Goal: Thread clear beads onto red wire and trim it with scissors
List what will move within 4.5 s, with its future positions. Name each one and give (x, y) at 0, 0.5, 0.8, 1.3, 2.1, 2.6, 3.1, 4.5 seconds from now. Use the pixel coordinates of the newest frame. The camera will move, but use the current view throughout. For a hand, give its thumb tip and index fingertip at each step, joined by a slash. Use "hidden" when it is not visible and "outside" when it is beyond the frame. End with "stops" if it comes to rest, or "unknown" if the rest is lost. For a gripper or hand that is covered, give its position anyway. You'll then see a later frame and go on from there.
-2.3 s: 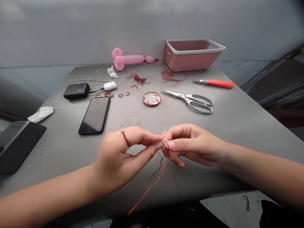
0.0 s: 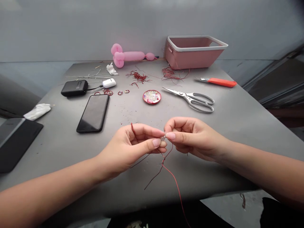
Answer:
red wire with clear beads: (164, 139) (166, 151) (163, 139) (164, 144) (168, 155) (167, 155) (167, 152) (159, 141)
left hand: (164, 142)/(164, 138) (169, 153)/(161, 146) (162, 141)/(157, 136) (166, 147)/(161, 144) (168, 160)/(168, 161) (168, 157)/(168, 158) (153, 151)/(165, 156) (154, 142)/(158, 146)
right hand: (165, 135)/(169, 139) (167, 142)/(166, 148) (168, 137)/(170, 137) (165, 146)/(164, 143) (170, 149)/(172, 155) (172, 147)/(168, 158) (174, 157)/(175, 160) (173, 145)/(161, 148)

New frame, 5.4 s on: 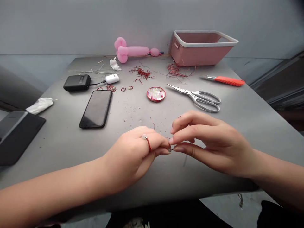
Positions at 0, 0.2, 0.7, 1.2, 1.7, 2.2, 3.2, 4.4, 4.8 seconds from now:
red wire with clear beads: (171, 147) (171, 152) (178, 156) (171, 140) (170, 140) (170, 141) (179, 161) (176, 151) (175, 149)
left hand: (160, 145)/(168, 152) (162, 147)/(167, 154) (185, 160)/(175, 167) (174, 141)/(168, 145) (172, 142)/(168, 146) (172, 143)/(168, 147) (178, 163)/(175, 166) (174, 154)/(178, 154) (173, 153)/(177, 153)
right hand: (177, 146)/(172, 147) (178, 149)/(173, 154) (181, 156)/(181, 159) (172, 141)/(171, 141) (172, 140)/(172, 141) (172, 141)/(173, 145) (181, 132)/(177, 140) (193, 162)/(205, 189) (195, 162)/(203, 181)

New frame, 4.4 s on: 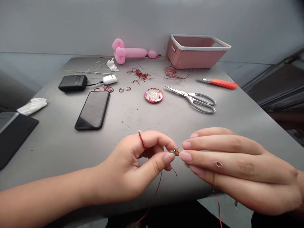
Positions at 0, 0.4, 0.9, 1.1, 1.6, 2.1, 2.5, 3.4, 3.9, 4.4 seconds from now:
red wire with clear beads: (175, 152) (174, 150) (170, 143) (171, 144) (171, 147) (165, 137) (168, 140) (175, 156) (175, 156) (180, 161)
left hand: (173, 156)/(177, 155) (172, 154)/(176, 154) (166, 144)/(170, 147) (170, 144)/(170, 147) (175, 148)/(170, 154) (168, 137)/(166, 144) (170, 141)/(169, 150) (169, 155)/(170, 163) (172, 157)/(169, 166) (190, 161)/(177, 176)
right hand: (192, 163)/(203, 190) (194, 163)/(202, 182) (179, 148)/(176, 141) (175, 148)/(177, 152) (177, 146)/(180, 149) (172, 154)/(169, 144) (172, 146)/(172, 151) (180, 165)/(178, 161) (182, 154)/(177, 161) (180, 165)/(183, 163)

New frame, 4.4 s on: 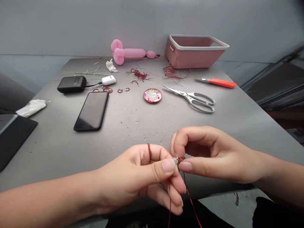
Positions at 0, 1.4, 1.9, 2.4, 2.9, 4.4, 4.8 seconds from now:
red wire with clear beads: (178, 161) (163, 142) (164, 143) (165, 143) (166, 143) (168, 149) (168, 145)
left hand: (187, 161)/(174, 176) (167, 143)/(161, 149) (169, 142)/(161, 149) (170, 144)/(163, 151) (173, 146)/(165, 153) (177, 155)/(167, 162) (177, 147)/(170, 156)
right hand: (177, 166)/(181, 163) (165, 145)/(165, 146) (166, 145)/(166, 146) (169, 146)/(166, 145) (175, 130)/(174, 136) (172, 147)/(172, 153) (177, 150)/(174, 159)

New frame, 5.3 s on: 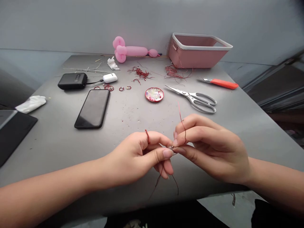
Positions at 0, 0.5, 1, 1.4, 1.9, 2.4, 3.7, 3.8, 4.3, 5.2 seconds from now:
red wire with clear beads: (172, 148) (174, 151) (172, 147) (166, 135) (159, 128) (158, 125) (158, 132) (158, 132) (167, 137) (171, 146)
left hand: (176, 152)/(174, 159) (183, 154)/(174, 160) (183, 149)/(173, 155) (171, 137)/(169, 144) (160, 124)/(160, 126) (158, 119)/(158, 123) (164, 127)/(160, 131) (164, 126)/(160, 132) (172, 140)/(167, 136) (170, 147)/(168, 144)
right hand: (176, 147)/(177, 151) (184, 149)/(177, 160) (184, 150)/(176, 160) (177, 142)/(169, 143) (164, 144)/(164, 139) (165, 136)/(160, 132) (169, 137)/(172, 144) (169, 135)/(164, 137) (176, 136)/(169, 140) (175, 148)/(174, 149)

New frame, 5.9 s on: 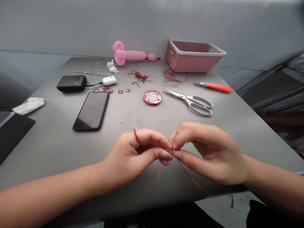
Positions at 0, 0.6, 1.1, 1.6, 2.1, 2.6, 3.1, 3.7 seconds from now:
red wire with clear beads: (170, 151) (169, 152) (173, 165) (166, 139) (168, 141) (164, 142) (164, 140) (164, 147)
left hand: (169, 154)/(171, 151) (176, 157)/(168, 159) (179, 169)/(172, 169) (163, 144)/(165, 141) (161, 145)/(168, 148) (166, 147)/(168, 146) (167, 144)/(168, 142) (161, 147)/(164, 146)
right hand: (176, 151)/(175, 155) (172, 141)/(172, 145) (174, 149)/(170, 155) (186, 161)/(174, 176) (188, 160)/(175, 172) unknown

